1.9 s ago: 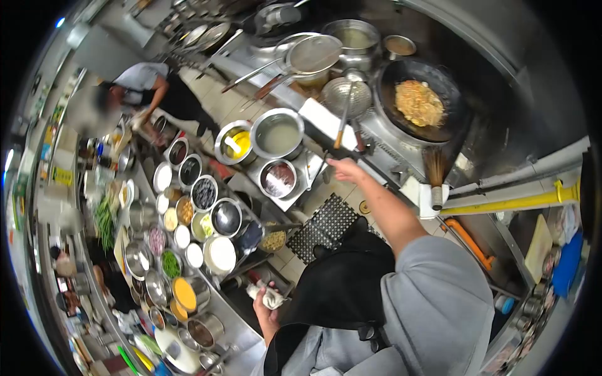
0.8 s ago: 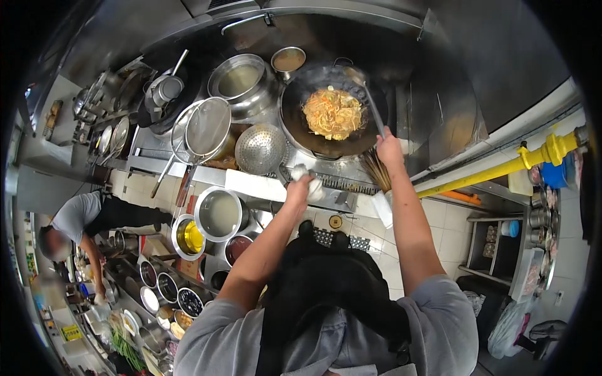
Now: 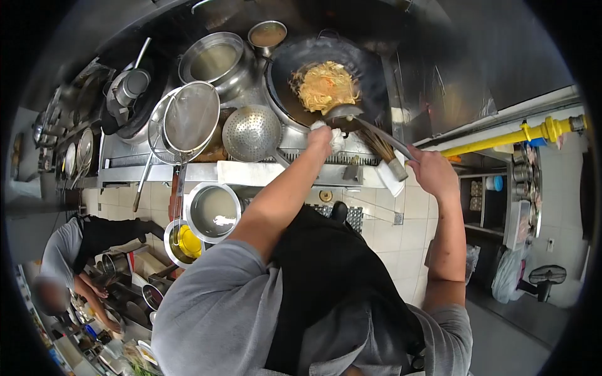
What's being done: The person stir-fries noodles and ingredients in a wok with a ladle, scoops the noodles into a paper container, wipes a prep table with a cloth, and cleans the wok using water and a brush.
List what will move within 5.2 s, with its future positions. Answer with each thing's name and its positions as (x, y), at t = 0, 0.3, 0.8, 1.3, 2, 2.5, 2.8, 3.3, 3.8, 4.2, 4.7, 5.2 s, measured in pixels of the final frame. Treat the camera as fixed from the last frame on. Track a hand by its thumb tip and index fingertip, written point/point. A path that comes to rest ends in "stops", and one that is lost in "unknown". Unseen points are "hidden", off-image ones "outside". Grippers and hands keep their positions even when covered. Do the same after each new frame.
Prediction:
long metal ladle with wooden grip: (376, 132) (358, 118) (357, 144) (362, 132) (373, 115) (378, 109) (365, 99) (303, 125) (259, 147) stops
black wok: (325, 83) (326, 86) (324, 100) (326, 88) stops
crumpled white cloth: (330, 136) (329, 143) (335, 152) (328, 145) (326, 140) (318, 155) (319, 232) (315, 318) (326, 357) (343, 365) stops
left hand: (327, 127)/(330, 126) (329, 138)/(330, 141) (332, 136)/(337, 135) (327, 138)/(330, 141) (325, 130)/(329, 133) (312, 143)/(318, 145) (320, 225)/(316, 220) (316, 317)/(308, 310) (324, 358)/(318, 355) (340, 367)/(336, 365) stops
right hand: (412, 162)/(411, 147) (377, 144)/(378, 131) (386, 175)/(385, 158) (387, 173)/(390, 156) (393, 178)/(395, 165) (390, 154)/(394, 146) (381, 148)/(384, 135) (273, 157)/(278, 152) (250, 364)/(242, 362) (238, 372)/(239, 370) (234, 370)/(235, 369) outside

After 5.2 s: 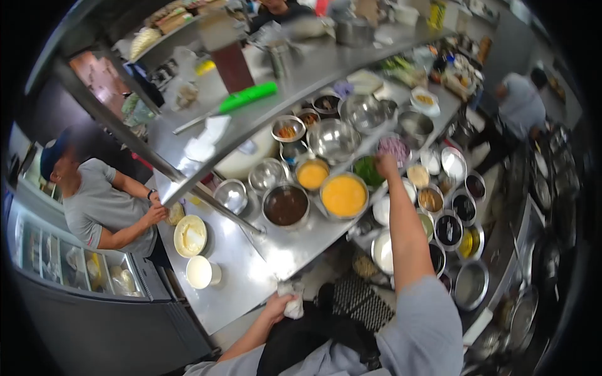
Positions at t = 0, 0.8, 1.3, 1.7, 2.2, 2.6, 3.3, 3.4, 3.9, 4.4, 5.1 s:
long metal ladle with wooden grip: (479, 349) (479, 349) (479, 349) (479, 349) (489, 365) (516, 304) (463, 263) (463, 262) (475, 261) (508, 280) outside
crumpled white cloth: (292, 300) (391, 333) (433, 363) (438, 365) (422, 343) (412, 323) (361, 302) (361, 302) (377, 308) (413, 334) outside
handful of chopped green onions: (377, 167) (503, 374) outside stops
left hand: (295, 297)/(296, 290) (395, 334)/(398, 328) (436, 364)/(435, 359) (443, 365)/(441, 361) (427, 343)/(427, 339) (416, 324)/(418, 317) (366, 303)/(369, 298) (366, 304)/(369, 298) (383, 309)/(386, 304) (421, 336)/(420, 330) outside
right hand: (374, 161)/(374, 160) outside outside (473, 344)/(464, 344) (485, 362)/(476, 365) (494, 328)/(491, 326) (460, 269)/(454, 276) (459, 268)/(452, 276) (472, 271)/(466, 277) (508, 302)/(499, 303) outside

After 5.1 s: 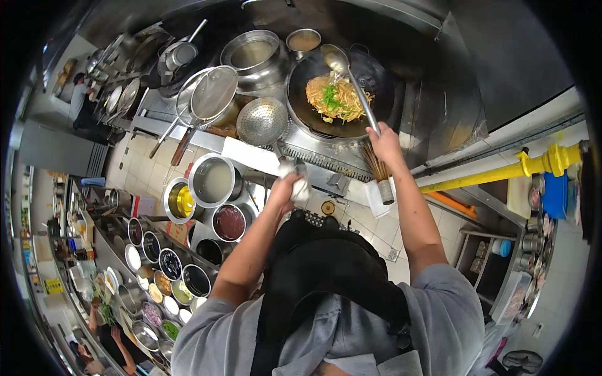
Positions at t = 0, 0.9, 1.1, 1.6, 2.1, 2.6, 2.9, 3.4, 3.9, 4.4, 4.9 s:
long metal ladle with wooden grip: (360, 96) (345, 132) (336, 119) (335, 137) (346, 113) (331, 103) (351, 119) (343, 120) (337, 117) (348, 98) (348, 125)
black wok: (339, 93) (331, 100) (335, 95) (329, 105) (333, 95) (338, 93) (338, 94) (327, 110) (334, 100) (337, 93) (337, 95)
crumpled white cloth: (296, 181) (320, 146) (320, 143) (320, 149) (314, 144) (320, 137) (319, 137) (303, 177) (314, 152) (322, 138) (320, 140)
left hand: (297, 174)/(302, 175) (322, 129)/(328, 128) (321, 135)/(324, 136) (319, 136)/(324, 135) (316, 136)/(319, 139) (322, 126)/(327, 128) (322, 132)/(326, 132) (308, 156)/(310, 157) (313, 147)/(316, 149) (322, 126)/(328, 127) (322, 133)/(327, 132)
right hand: (370, 128)/(376, 131) (368, 158)/(373, 149) (348, 143)/(354, 135) (352, 167)/(357, 153) (355, 165)/(363, 151) (344, 126)/(348, 119) (375, 145)/(378, 133) (351, 150)/(359, 141) (347, 147)/(353, 141) (348, 119)/(354, 118) (370, 151)/(373, 139)

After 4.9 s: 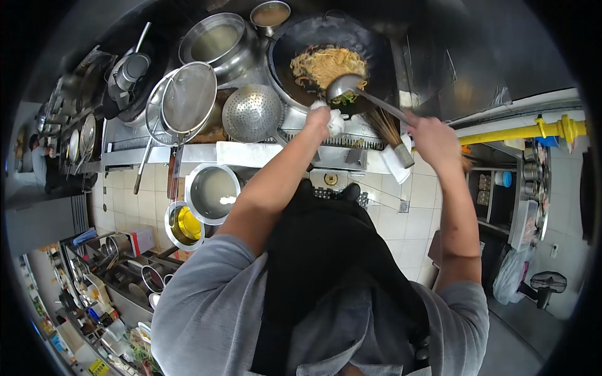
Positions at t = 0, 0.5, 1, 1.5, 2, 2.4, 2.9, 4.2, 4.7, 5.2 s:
long metal ladle with wooden grip: (378, 102) (365, 95) (360, 98) (383, 78) (370, 64) (363, 89) (361, 93) (358, 79) (341, 68) (405, 93)
black wok: (330, 66) (327, 83) (327, 67) (330, 63) (330, 64) (331, 64) (330, 77) (338, 61) (342, 61) (337, 62)
crumpled white cloth: (331, 119) (329, 161) (330, 125) (332, 116) (333, 118) (329, 116) (329, 148) (330, 117) (323, 144) (331, 118)
stir-fried noodles: (328, 69) (327, 55) (326, 68) (328, 68) (325, 70) (330, 73) (331, 59) (328, 67) (327, 71) (342, 73)
left hand: (331, 111)/(337, 109) (326, 141)/(328, 142) (328, 118)/(331, 119) (330, 105)/(336, 105) (330, 106)/(336, 107) (330, 105)/(336, 105) (328, 138)/(330, 136) (324, 104)/(332, 106) (324, 136)/(328, 136) (330, 105)/(339, 106)
right hand: (414, 130)/(410, 116) (384, 127)/(386, 117) (381, 123)/(383, 114) (394, 110)/(397, 108) (376, 85)/(380, 85) (391, 112)/(392, 102) (382, 123)/(386, 112) (372, 101)/(368, 103) (365, 92)/(364, 85) (437, 120)/(435, 109)

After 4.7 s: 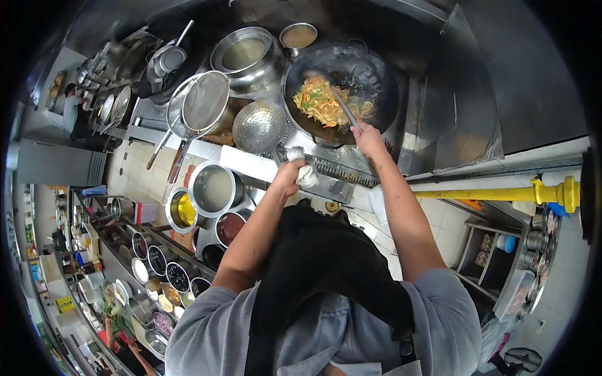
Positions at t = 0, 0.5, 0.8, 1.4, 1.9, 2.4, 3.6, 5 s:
long metal ladle with wooden grip: (339, 101) (381, 134) (355, 148) (340, 149) (340, 124) (366, 131) (326, 155) (367, 139)
black wok: (340, 94) (339, 94) (324, 110) (325, 99) (317, 110) (331, 92) (318, 108) (338, 100)
crumpled white cloth: (303, 169) (323, 146) (321, 168) (319, 153) (306, 184) (325, 146) (317, 161) (325, 151)
stir-fried noodles: (325, 102) (332, 106) (316, 111) (317, 103) (318, 80) (316, 94) (306, 100) (334, 103)
left hand: (305, 162)/(309, 163) (325, 134)/(331, 137) (323, 145)/(329, 143) (319, 147)/(323, 144) (310, 165)/(314, 166) (326, 134)/(332, 136) (318, 148)/(322, 145) (326, 140)/(332, 141)
right hand: (357, 127)/(359, 121) (409, 166)/(412, 154) (389, 168)/(393, 161) (358, 182)/(366, 173) (350, 163)/(360, 154) (383, 157)/(391, 151) (347, 187)/(355, 178) (396, 166)/(399, 156)

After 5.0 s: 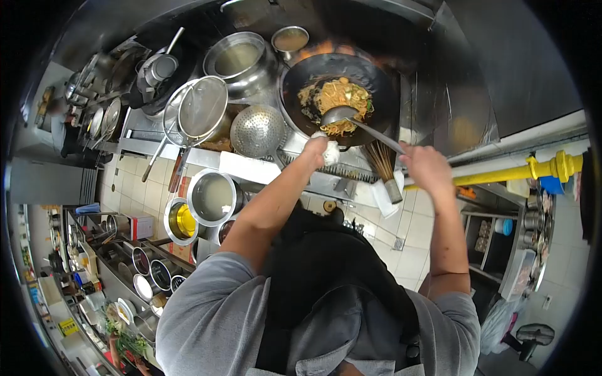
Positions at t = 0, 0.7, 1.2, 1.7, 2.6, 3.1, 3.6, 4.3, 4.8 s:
long metal ladle with wooden grip: (374, 133) (347, 146) (344, 132) (374, 153) (365, 225) (377, 254) (385, 303) (404, 355) (421, 346)
black wok: (337, 100) (326, 98) (322, 122) (318, 108) (320, 177) (317, 226) (323, 298) (351, 355) (369, 359)
crumpled white cloth: (327, 150) (327, 156) (312, 194) (329, 146) (331, 246) (344, 285) (359, 327) (389, 355) (410, 347)
stir-fried noodles: (337, 102) (319, 97) (328, 78) (317, 114) (319, 183) (315, 235) (325, 306) (357, 367) (378, 368)
left hand: (327, 139)/(334, 140) (325, 152)/(329, 152) (315, 178)/(318, 172) (322, 132)/(333, 132) (327, 235)/(328, 229) (339, 279)/(337, 271) (354, 325)/(350, 318) (383, 356)/(380, 353) (404, 350)/(401, 348)
right hand: (404, 157)/(405, 148) (371, 178)/(376, 169) (360, 173)/(366, 164) (368, 212)/(370, 209) (382, 249)/(372, 249) (405, 268)/(391, 268) (407, 311)/(394, 306) (425, 345)/(415, 352) (442, 333)/(433, 338)

